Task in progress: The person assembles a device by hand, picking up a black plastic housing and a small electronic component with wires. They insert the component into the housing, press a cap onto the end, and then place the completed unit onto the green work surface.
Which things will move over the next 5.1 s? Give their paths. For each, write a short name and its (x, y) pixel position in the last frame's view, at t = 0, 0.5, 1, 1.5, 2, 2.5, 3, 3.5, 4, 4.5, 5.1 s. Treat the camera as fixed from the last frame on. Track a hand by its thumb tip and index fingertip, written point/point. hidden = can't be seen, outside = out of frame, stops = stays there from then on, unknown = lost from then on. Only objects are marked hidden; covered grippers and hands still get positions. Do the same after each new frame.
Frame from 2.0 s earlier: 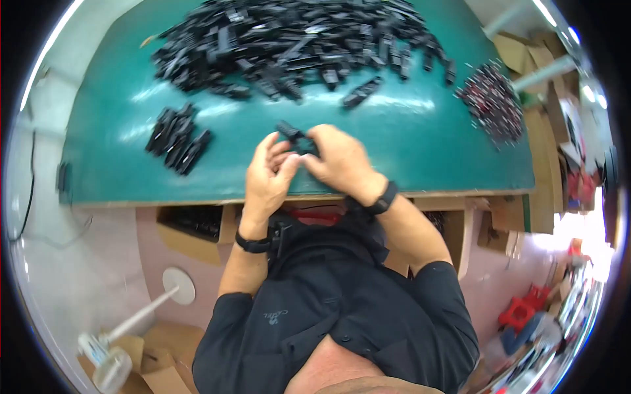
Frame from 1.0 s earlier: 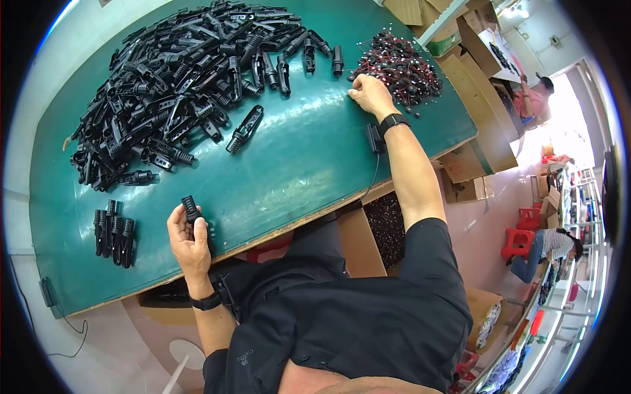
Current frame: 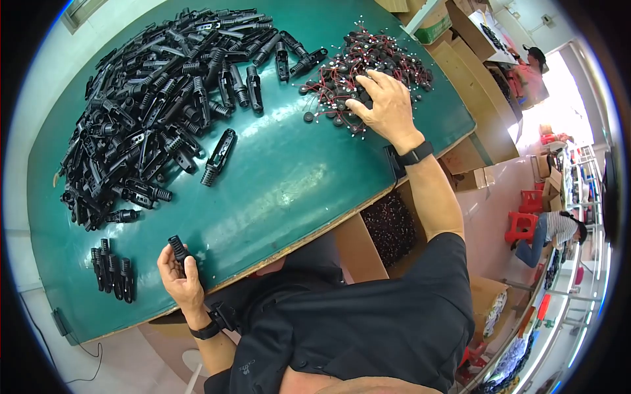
black ribbed plastic housing: (181, 255) (182, 256) (188, 259) (187, 259) (192, 261) (197, 264) (195, 271) (192, 275) (193, 276) (193, 273) (205, 268)
round black cap with red wires: hidden hidden hidden hidden (300, 133) (218, 216) (205, 248) (207, 275) (205, 281) (200, 275) (217, 255)
left hand: (186, 257)/(170, 244) (189, 259)/(173, 244) (198, 262)/(180, 246) (197, 262)/(179, 247) (204, 264)/(184, 248) (208, 272)/(191, 253) (206, 279)/(189, 257) (204, 285)/(185, 263) (205, 287)/(187, 265) (206, 283)/(187, 262) (214, 275)/(199, 257)
right hand: (354, 101)/(359, 79) (364, 98)/(364, 87) (388, 65)/(388, 57) (387, 71)/(383, 61) (308, 135)/(307, 125) (218, 216)/(213, 209) (207, 249)/(203, 248) (211, 275)/(207, 281) (210, 284)/(206, 290) (207, 275)/(202, 278) (224, 259)/(207, 251)

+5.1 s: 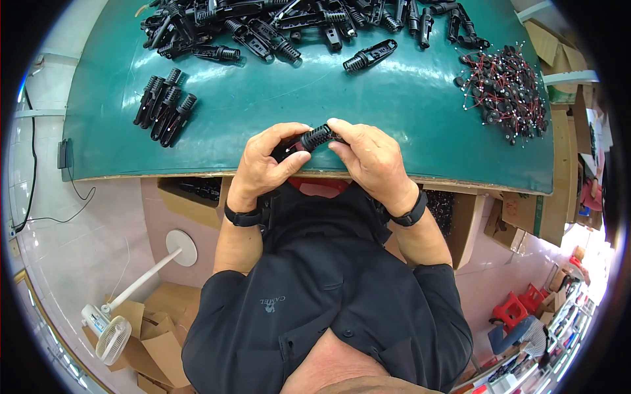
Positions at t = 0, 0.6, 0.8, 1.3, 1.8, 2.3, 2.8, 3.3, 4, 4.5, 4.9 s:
black ribbed plastic housing: (304, 144) (307, 149) (307, 150) (308, 148) (306, 146) (311, 150) (318, 160) (313, 158) (310, 157) (243, 123) (190, 117)
round black cap with red wires: (336, 136) (343, 140) (341, 140) (339, 140) (331, 138) (334, 142) (337, 146) (340, 150) (294, 124) (262, 108) hidden
left hand: (309, 156)/(306, 129) (313, 167)/(311, 138) (314, 166)/(308, 141) (313, 164)/(306, 140) (310, 160)/(304, 136) (313, 165)/(307, 141) (320, 174)/(316, 149) (316, 174)/(312, 147) (309, 170)/(307, 142) (248, 139)/(238, 116) (193, 124)/(180, 109)
right hand: (336, 145)/(333, 125) (337, 147)/(340, 129) (337, 149)/(339, 134) (339, 148)/(333, 126) (326, 157)/(331, 121) (317, 161)/(339, 106) (310, 183)/(329, 99) (324, 183)/(350, 93) (300, 189)/(334, 87) (314, 157)/(334, 92) (317, 150)/(316, 111)

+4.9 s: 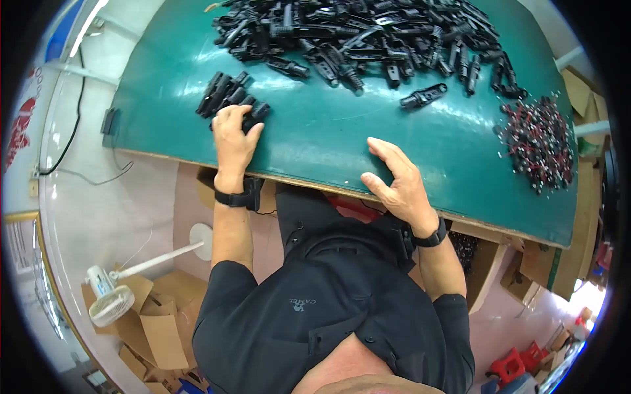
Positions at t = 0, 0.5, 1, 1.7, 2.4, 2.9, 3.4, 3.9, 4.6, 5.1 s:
black ribbed plastic housing: (423, 97) (422, 105) (383, 148) (360, 147) (354, 152) (348, 179) (352, 183) (364, 178) (375, 180) (376, 181)
round black cap with red wires: hidden hidden hidden hidden (435, 163) (428, 204) (403, 201) (401, 180) (406, 176) (406, 177)
left hand: (256, 126)/(248, 109) (278, 134)/(266, 118) (387, 164)/(379, 129) (354, 141)/(363, 120) (358, 160)/(360, 134) (364, 198)/(366, 162) (368, 202)/(373, 167) (372, 197)/(370, 160) (378, 192)/(385, 166) (373, 194)/(385, 166)
right hand: (369, 173)/(374, 139) (420, 116)/(422, 99) (393, 157)/(397, 138) (537, 128)/(539, 119) (438, 168)/(434, 148) (431, 213)/(421, 187) (400, 211)/(398, 189) (398, 187)/(399, 170) (407, 170)/(404, 167) (403, 182)/(402, 169)

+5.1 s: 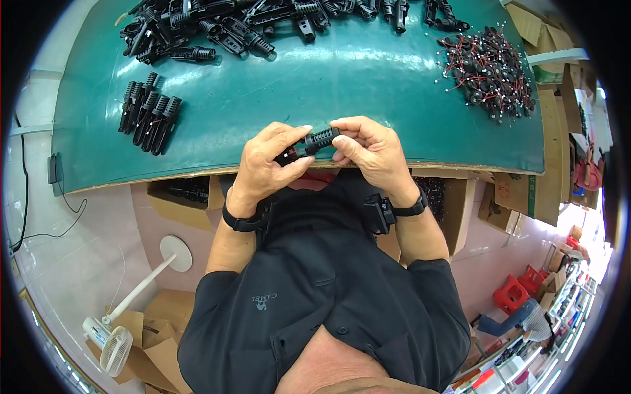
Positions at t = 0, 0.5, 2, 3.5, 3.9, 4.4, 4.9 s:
black ribbed plastic housing: (307, 146) (301, 140) (305, 154) (302, 160) (295, 154) (296, 148) (295, 146)
round black cap with red wires: (337, 133) (329, 126) hidden hidden (316, 151) (318, 144) (322, 139)
left hand: (306, 161)/(309, 128) (305, 155)/(305, 123) (306, 168)/(311, 136) (309, 175)/(311, 141) (300, 172)/(300, 137) (302, 161)/(298, 132) (302, 161)/(298, 129)
right hand: (335, 140)/(331, 126) (321, 148)/(329, 112) (297, 182)/(314, 94) (290, 191)/(299, 94) (301, 184)/(310, 94) (307, 162)/(308, 118) (318, 154)/(325, 132)

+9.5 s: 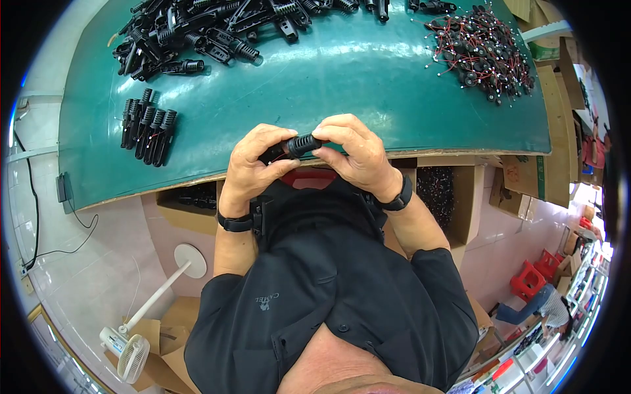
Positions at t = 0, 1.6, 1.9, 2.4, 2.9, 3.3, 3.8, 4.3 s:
right hand: (315, 152)/(317, 133) (324, 157)/(326, 143) (325, 161)/(326, 146) (323, 155)/(325, 139) (326, 159)/(325, 140) (323, 158)/(328, 142) stops

